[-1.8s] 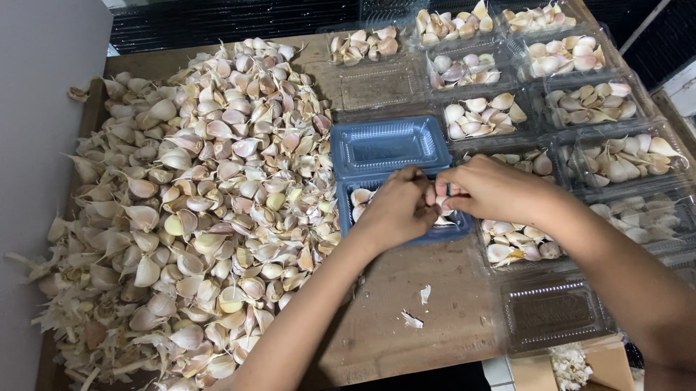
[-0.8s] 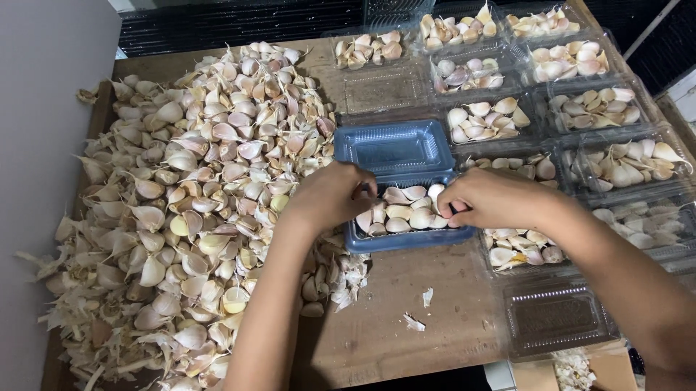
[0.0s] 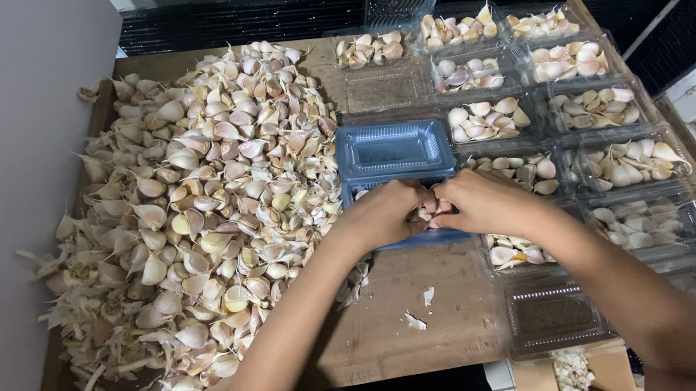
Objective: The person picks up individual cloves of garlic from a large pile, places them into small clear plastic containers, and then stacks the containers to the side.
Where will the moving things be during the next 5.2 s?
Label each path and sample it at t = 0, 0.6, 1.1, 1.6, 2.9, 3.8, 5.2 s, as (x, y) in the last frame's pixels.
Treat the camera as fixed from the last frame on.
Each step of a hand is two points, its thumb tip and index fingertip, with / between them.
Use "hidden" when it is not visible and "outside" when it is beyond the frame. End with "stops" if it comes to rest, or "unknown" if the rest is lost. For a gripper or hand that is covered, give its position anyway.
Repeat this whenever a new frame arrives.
left hand: (424, 229)/(427, 216) (422, 224)/(430, 222) (430, 232)/(433, 209) (412, 231)/(424, 214) (411, 226)/(420, 225) (389, 213)/(409, 197) (376, 207)/(349, 176)
right hand: (440, 222)/(446, 215) (446, 214)/(440, 212) (443, 217)/(443, 219) (433, 220)/(454, 218) (441, 213)/(441, 214) (421, 243)/(414, 245) (419, 238)/(410, 223)

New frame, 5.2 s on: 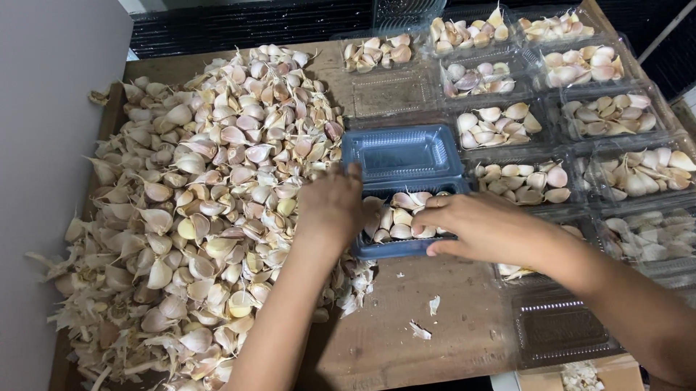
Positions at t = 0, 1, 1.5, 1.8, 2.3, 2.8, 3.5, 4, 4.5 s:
left hand: (380, 214)/(354, 182) (397, 258)/(395, 201) (390, 252)/(396, 195) (394, 248)/(398, 197) (393, 246)/(402, 203) (393, 252)/(405, 195) (386, 247)/(405, 198) (385, 239)/(400, 190) (385, 252)/(397, 193)
right hand: (423, 248)/(415, 232) (419, 251)/(416, 247) (415, 250)/(417, 249) (414, 243)/(418, 247) (420, 232)/(429, 239) (430, 228)/(428, 221) (463, 201)/(463, 184) (467, 201)/(461, 157) (475, 202)/(469, 142)

